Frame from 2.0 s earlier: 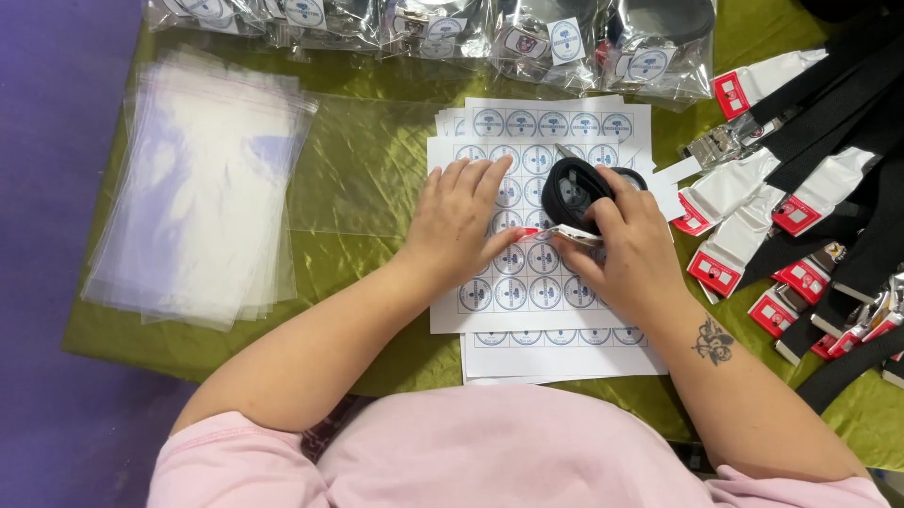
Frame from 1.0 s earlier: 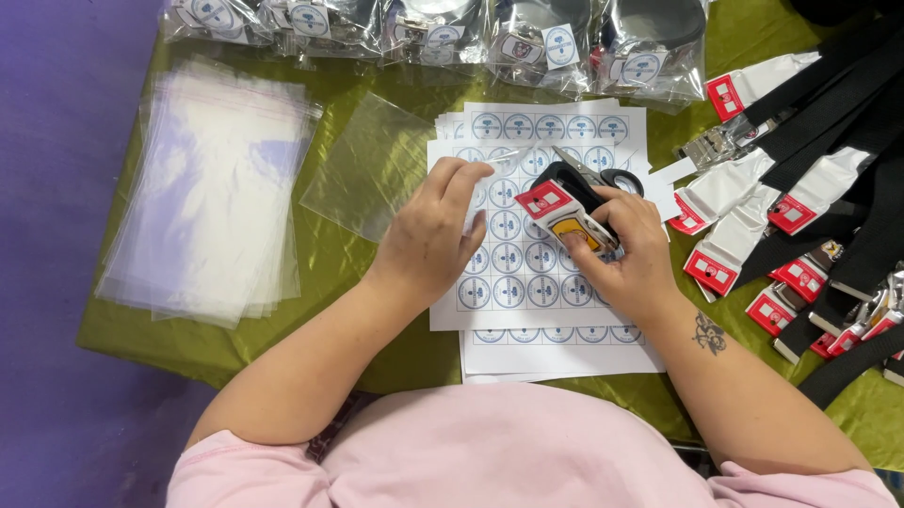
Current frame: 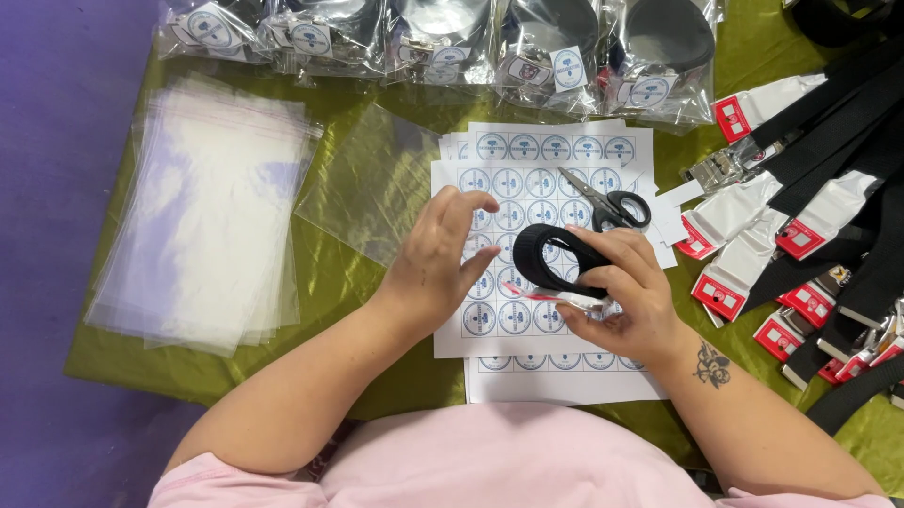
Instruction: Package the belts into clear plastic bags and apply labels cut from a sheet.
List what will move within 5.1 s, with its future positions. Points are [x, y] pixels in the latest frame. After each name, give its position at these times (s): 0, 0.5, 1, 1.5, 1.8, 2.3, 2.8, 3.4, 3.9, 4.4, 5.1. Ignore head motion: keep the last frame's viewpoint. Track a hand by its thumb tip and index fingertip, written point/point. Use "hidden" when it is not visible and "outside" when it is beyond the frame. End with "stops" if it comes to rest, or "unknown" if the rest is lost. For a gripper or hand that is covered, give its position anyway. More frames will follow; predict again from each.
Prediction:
rolled black belt with red tag: [557, 264] [556, 256] [563, 260] [577, 234] [604, 226] [550, 241] [514, 226] [532, 229] [544, 232] [543, 220] [540, 225]
clear plastic bag: [410, 200] [428, 208] [459, 193] [496, 176] [506, 167] [530, 213] [501, 210] [500, 192] [530, 228] [542, 227] [550, 236]
left hand: [490, 244]/[493, 203] [501, 262]/[531, 243] [535, 274]/[561, 258] [559, 309]/[608, 302] [538, 292]/[544, 236] [534, 245]/[525, 198] [492, 219]/[499, 202] [537, 268]/[509, 179] [575, 281]/[555, 232] [604, 322]/[575, 275] [577, 295]/[535, 202]
right hand: [554, 301]/[579, 288] [547, 286]/[572, 275] [545, 288]/[571, 273] [575, 297]/[594, 223] [607, 265]/[634, 221] [543, 288]/[637, 213] [550, 288]/[558, 269] [551, 278]/[549, 254] [562, 273]/[572, 256] [564, 283]/[560, 264] [554, 275]/[551, 252]

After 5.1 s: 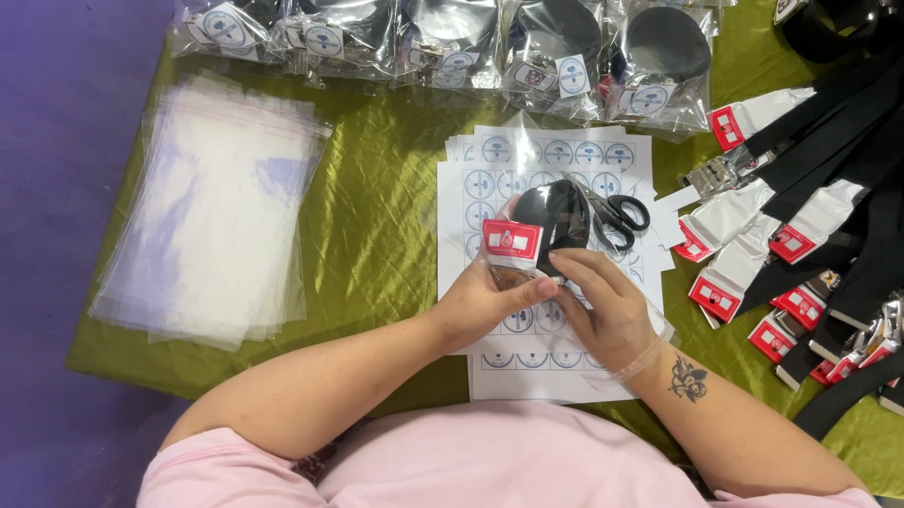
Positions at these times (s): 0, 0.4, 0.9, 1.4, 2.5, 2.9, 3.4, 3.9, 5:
rolled black belt with red tag: [540, 231] [543, 240] [539, 230] [539, 218] [506, 238] [473, 175] [471, 173] [480, 175] [480, 175]
clear plastic bag: [548, 243] [557, 262] [564, 258] [575, 264] [558, 276] [538, 179] [544, 180] [614, 173] [614, 173]
black-handled scissors: [613, 212] [613, 212] [613, 212] [613, 212] [613, 212] [613, 212] [613, 212] [632, 224] [787, 170]
sheet of round blue labels: [534, 258] [534, 258] [534, 258] [534, 258] [534, 258] [534, 258] [534, 258] [536, 255] [675, 143]
left hand: [578, 299]/[536, 208] [595, 310]/[535, 220] [534, 248]/[526, 201] [561, 260]/[540, 233] [505, 227]/[504, 210] [458, 166]/[452, 159] [465, 175]/[466, 149] [512, 365]/[543, 303] [501, 132]/[510, 131]
right hand: [554, 281]/[551, 258] [542, 291]/[549, 267] [537, 290]/[544, 255] [550, 280]/[545, 246] [546, 291]/[527, 258] [706, 199]/[704, 176] [641, 221]/[640, 218] [631, 239]/[648, 237] [741, 172]/[745, 169]

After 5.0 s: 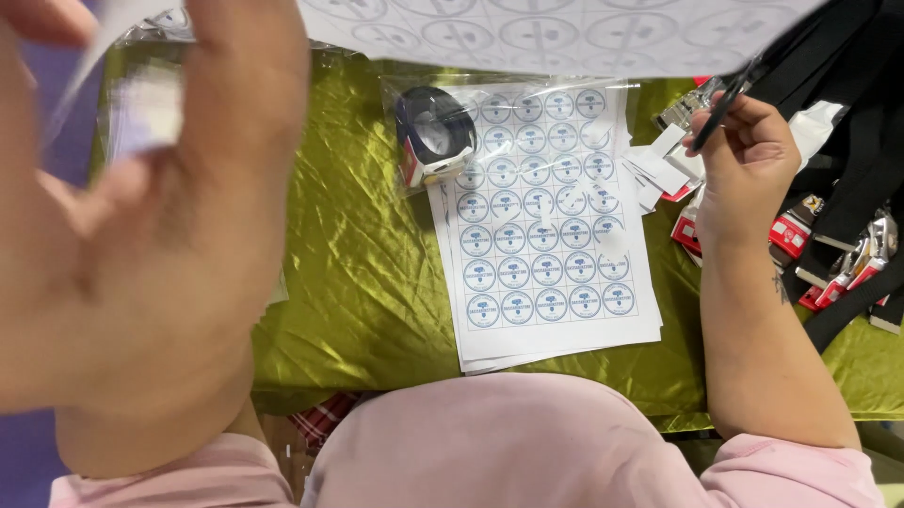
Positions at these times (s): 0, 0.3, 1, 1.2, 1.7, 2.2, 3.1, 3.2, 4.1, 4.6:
black-handled scissors: [734, 87] [700, 121] [580, 172] [616, 167] [551, 251] [522, 261] [521, 251] [518, 249] [525, 262] [528, 264]
sheet of round blue labels: [523, 28] [428, 105] [425, 144] [452, 133] [435, 160] [399, 191] [425, 183] [425, 181] [425, 171] [425, 178]
left hand: [386, 62]/[400, 62] [431, 223]/[447, 243] [510, 261]/[500, 252] [525, 234]/[533, 223] [460, 233]/[486, 234] [457, 280]/[455, 247] [481, 257]/[504, 279] [479, 255]/[503, 275] [472, 250]/[503, 284] [486, 262]/[498, 281]
right hand: [710, 107]/[715, 103] [646, 143]/[672, 138] [547, 198]/[568, 185] [572, 194]/[591, 181] [542, 316]/[542, 291] [543, 321]/[521, 322] [547, 312]/[514, 292] [545, 311]/[506, 285] [531, 317]/[552, 318] [532, 316]/[550, 320]

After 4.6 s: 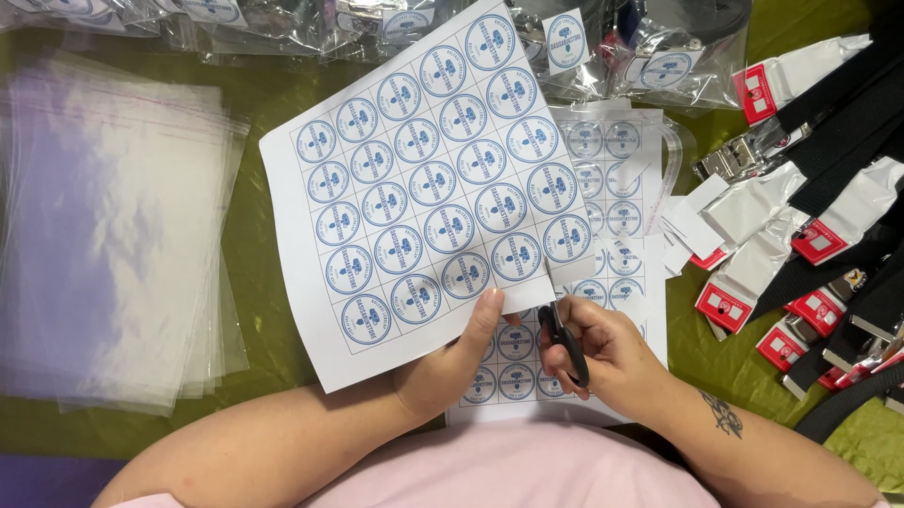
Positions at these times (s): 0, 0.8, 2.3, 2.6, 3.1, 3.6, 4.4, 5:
black-handled scissors: [558, 323] [564, 329] [579, 325] [580, 326] [580, 322] [588, 310] [631, 267] [627, 317]
sheet of round blue labels: [431, 190] [441, 200] [461, 213] [469, 225] [467, 225] [480, 239] [483, 293] [511, 273]
left hand: [500, 300]/[511, 315] [503, 308]/[515, 324] [521, 330]/[521, 289] [534, 344]/[565, 361] [533, 343]/[571, 359] [535, 357]/[554, 312] [453, 224]/[537, 225] [399, 251]/[428, 169]
right hand: [544, 350]/[561, 351] [548, 348]/[568, 352] [551, 347]/[563, 348] [569, 353]/[557, 344] [559, 339]/[555, 337] [559, 337]/[557, 333] [605, 315]/[599, 292] [608, 319]/[636, 323]

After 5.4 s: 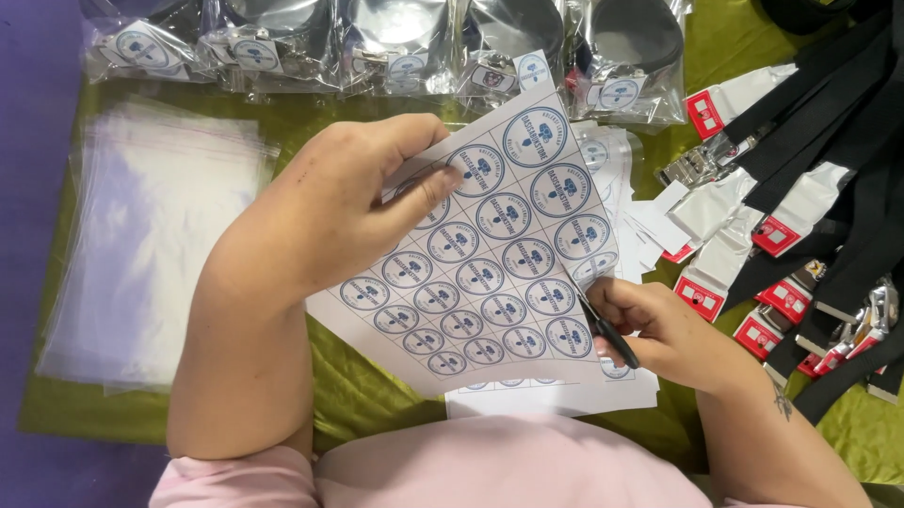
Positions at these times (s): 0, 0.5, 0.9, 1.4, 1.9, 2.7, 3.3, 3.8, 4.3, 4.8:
black-handled scissors: [596, 316] [597, 317] [596, 318] [598, 322] [601, 322] [599, 325] [597, 325] [596, 326] [595, 327] [604, 336]
sheet of round blue labels: [473, 254] [471, 246] [479, 249] [498, 257] [499, 257] [508, 272] [511, 289] [514, 300] [516, 301] [520, 314]
left hand: [452, 181]/[428, 198] [457, 182]/[432, 184] [472, 210]/[456, 194] [485, 224]/[483, 195] [482, 219]/[479, 186] [493, 239]/[481, 208] [499, 251]/[482, 229] [510, 261]/[493, 233] [510, 261]/[492, 236] [521, 273]/[498, 247]
right hand: [589, 344]/[621, 335] [591, 335]/[624, 335] [589, 335]/[603, 329] [590, 341]/[614, 328] [594, 338]/[625, 330] [594, 349]/[615, 333] [591, 354]/[601, 329] stops

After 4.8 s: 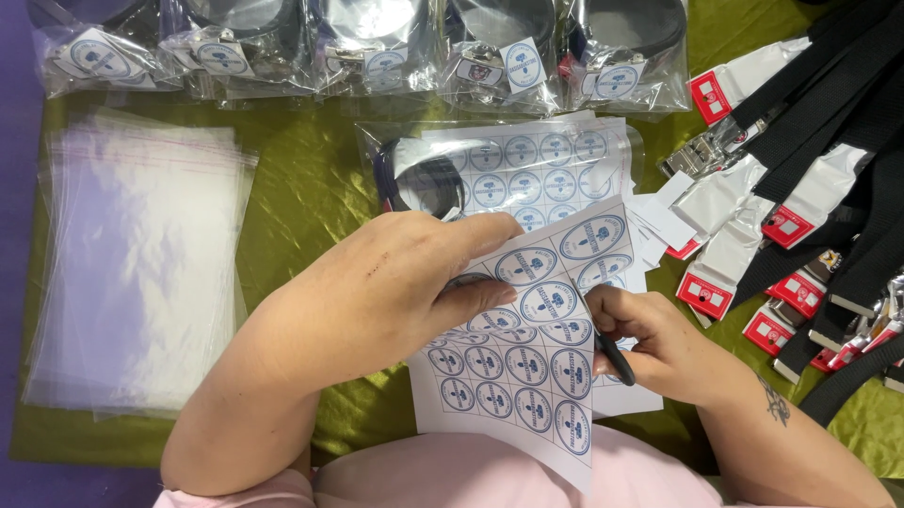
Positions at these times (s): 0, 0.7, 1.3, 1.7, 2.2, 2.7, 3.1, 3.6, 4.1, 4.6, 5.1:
black-handled scissors: [603, 344] [603, 341] [600, 331] [603, 341] [602, 345] [609, 352] [602, 347] [601, 344] [626, 242] [685, 203] [605, 204]
sheet of round blue labels: [508, 339] [519, 349] [522, 350] [523, 354] [522, 360] [523, 361] [521, 365] [520, 366] [503, 285] [517, 306] [526, 318]
strip of round blue labels: hidden hidden hidden hidden hidden hidden hidden hidden [602, 130] [516, 139] [442, 259]
left hand: [509, 294]/[483, 267] [528, 301]/[595, 242] [534, 307]/[603, 240] [543, 317]/[613, 258] [544, 331]/[624, 269] [551, 327]/[623, 259] [541, 341]/[628, 271] [546, 349]/[626, 266] [483, 211]/[513, 91] [447, 248]/[406, 139] [377, 261]/[370, 219]
right hand: [592, 364]/[606, 334] [593, 371]/[619, 342] [596, 361]/[621, 339] [591, 367]/[611, 341] [595, 374]/[614, 340] [597, 366]/[623, 341] [602, 365]/[620, 343] [600, 352]/[626, 337] [621, 281]/[597, 257] [623, 236]/[654, 216] [562, 224]/[598, 204]

